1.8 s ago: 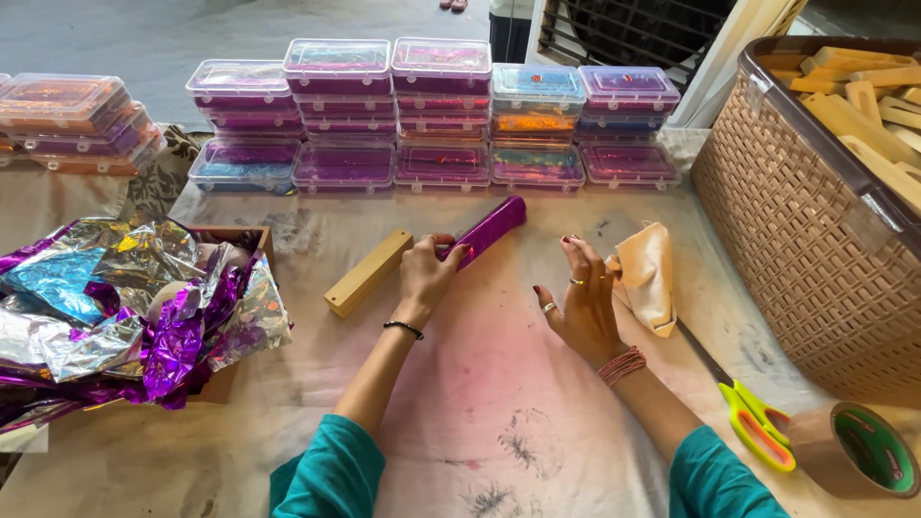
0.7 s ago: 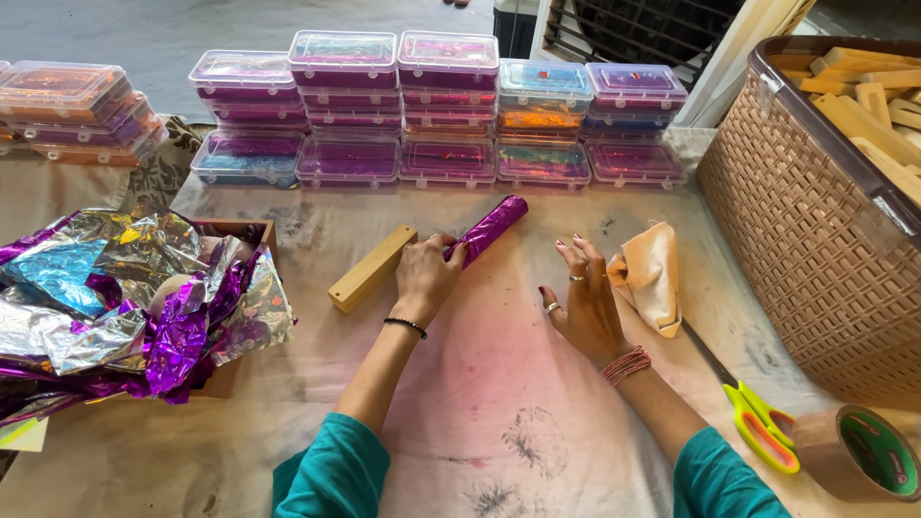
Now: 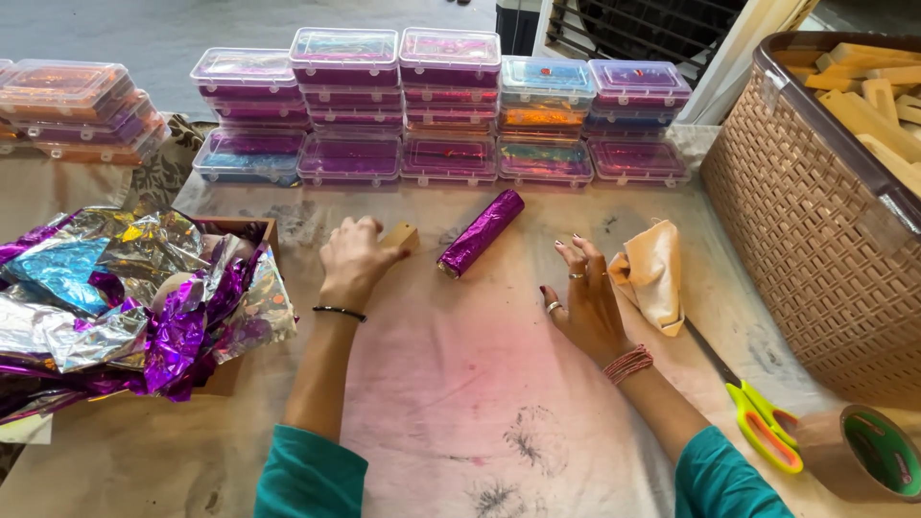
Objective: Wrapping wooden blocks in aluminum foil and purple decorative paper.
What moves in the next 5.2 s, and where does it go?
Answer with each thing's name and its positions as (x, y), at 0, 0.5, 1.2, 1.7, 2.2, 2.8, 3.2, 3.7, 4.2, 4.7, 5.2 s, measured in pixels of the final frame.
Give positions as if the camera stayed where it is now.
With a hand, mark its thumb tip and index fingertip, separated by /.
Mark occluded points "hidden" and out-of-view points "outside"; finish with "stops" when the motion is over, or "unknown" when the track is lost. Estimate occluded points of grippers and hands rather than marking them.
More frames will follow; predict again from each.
purple and silver foil sheet: (186, 327) (186, 327) (210, 301) (311, 206) (527, 296) (534, 292) (511, 316) (505, 333) (505, 325) (514, 311) (510, 325)
left hand: (408, 250)/(377, 230) (398, 272)/(366, 250) (216, 257)/(195, 251) (323, 200)/(310, 189) (552, 340)/(540, 310) (500, 293)/(508, 280) (455, 316)/(468, 306) (452, 308)/(459, 281) (520, 382)/(502, 310) (516, 383)/(481, 297) (520, 378)/(477, 296)
right hand: (546, 289)/(562, 244) (547, 290)/(562, 246) (547, 291)/(560, 247) (546, 290)/(559, 252) (565, 277)/(558, 263) (567, 286)/(568, 261) (564, 278)/(570, 261) (549, 292)/(555, 278) (566, 287)/(573, 255) (474, 345)/(471, 290) (523, 297)/(539, 247)

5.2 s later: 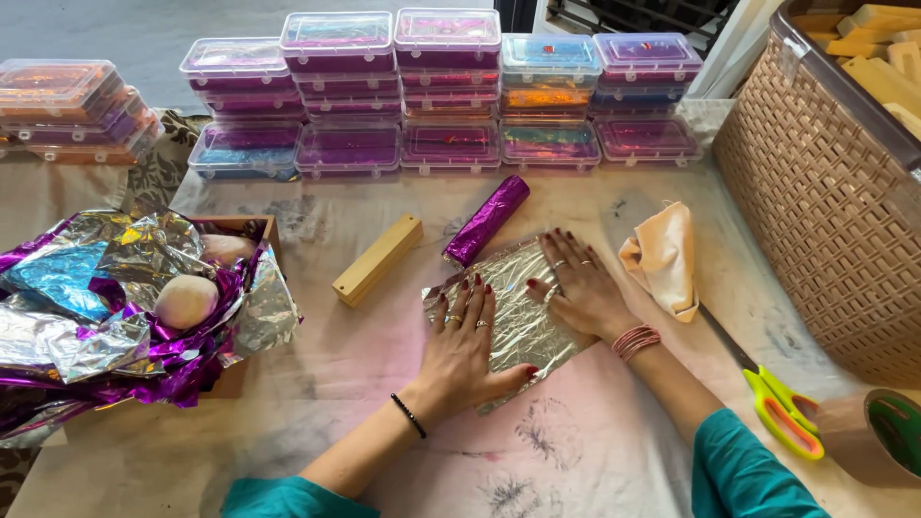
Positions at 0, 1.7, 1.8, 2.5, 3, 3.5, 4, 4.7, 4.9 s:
wooden block: (377, 259) (377, 259) (377, 259) (370, 260) (535, 324) (512, 304) (506, 306) (513, 314) (534, 325)
left hand: (529, 371)/(483, 288) outside outside (368, 280)/(348, 269) (494, 337)/(502, 301) (487, 330)/(479, 295) (489, 327)/(478, 297) (492, 321)/(467, 277) (479, 308)/(469, 277)
right hand: (530, 287)/(545, 235) (503, 325)/(499, 272) (503, 326)/(498, 273) (503, 325)/(500, 276) (518, 324)/(509, 276) (532, 324)/(525, 265) (528, 316)/(521, 286) (545, 322)/(533, 287) (574, 323)/(551, 297)

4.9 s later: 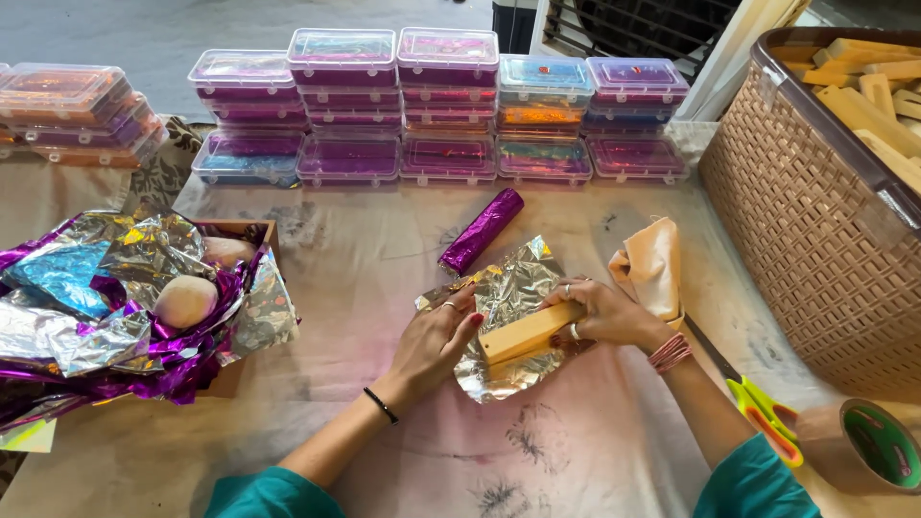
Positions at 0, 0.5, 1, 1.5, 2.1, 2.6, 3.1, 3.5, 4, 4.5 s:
wooden block: (530, 332) (540, 338) (538, 338) (534, 336) (535, 335) (532, 325) (525, 331) (490, 324) (468, 334) (498, 351)
purple and silver foil sheet: (504, 317) (501, 309) (514, 312) (507, 312) (506, 310) (508, 302) (508, 305) (517, 307) (520, 307) (520, 297)
left hand: (477, 314)/(467, 285) (511, 442)/(518, 400) (494, 422)/(501, 394) (497, 414)/(498, 400) (504, 396)/(505, 385) (484, 344)/(471, 343) (456, 312)/(464, 311) (424, 316)/(430, 282) (434, 334)/(448, 281) (472, 371)/(478, 335)
right hand: (569, 331)/(546, 306) (569, 343)/(545, 320) (566, 345)/(547, 319) (562, 341)/(543, 316) (564, 339)/(543, 315) (565, 333)/(546, 309) (560, 336)/(548, 309) (503, 359)/(518, 330) (471, 370)/(499, 349) (542, 367)/(531, 334)

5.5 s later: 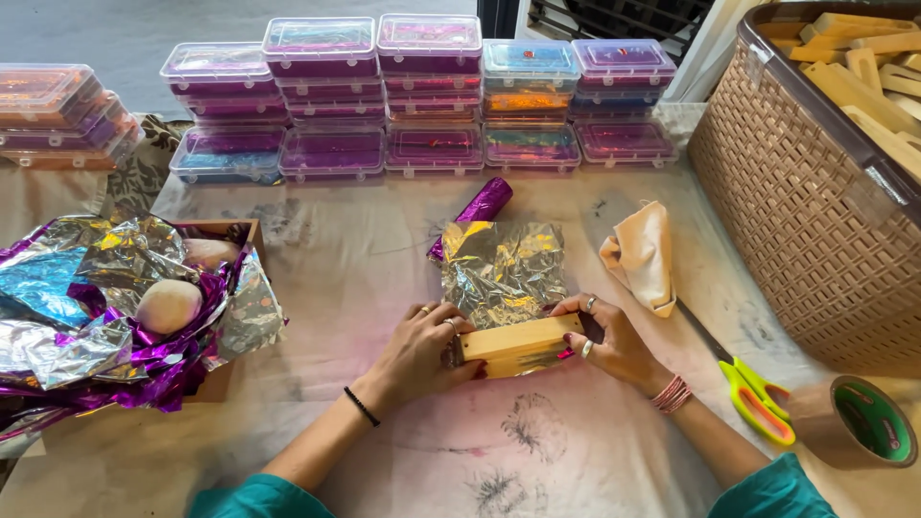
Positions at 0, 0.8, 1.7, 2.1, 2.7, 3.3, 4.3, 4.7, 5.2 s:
wooden block: (520, 341) (514, 343) (513, 331) (511, 318) (511, 317) (514, 308) (506, 308) stops
left hand: (481, 367)/(473, 332) (471, 357)/(467, 326) (474, 372)/(476, 331) (472, 360)/(473, 348) (471, 360)/(474, 345) (458, 309)/(453, 299) (458, 300)/(449, 306) stops
right hand: (568, 337)/(556, 317) (556, 356)/(549, 323) (556, 343)/(550, 311) (555, 332)/(552, 298) (550, 326)/(549, 290) (566, 307)/(568, 303) (564, 295)/(561, 284) (566, 294)/(557, 278) (562, 302)/(566, 277)

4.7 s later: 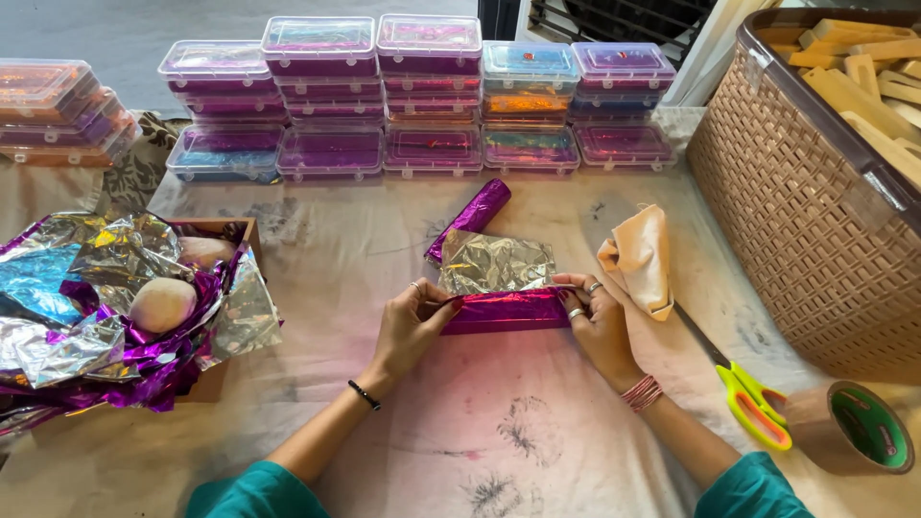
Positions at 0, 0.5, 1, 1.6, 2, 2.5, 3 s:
left hand: (457, 302)/(449, 306) (455, 303)/(445, 305) (451, 301)/(443, 295) (481, 338)/(487, 300) (480, 334)/(478, 307) (492, 347)/(470, 306) (493, 339)/(458, 301)
right hand: (564, 296)/(555, 280) (560, 304)/(565, 279) (519, 329)/(508, 299) (523, 328)/(508, 298) (526, 331)/(510, 306) (531, 332)/(516, 304) (536, 338)/(531, 297)

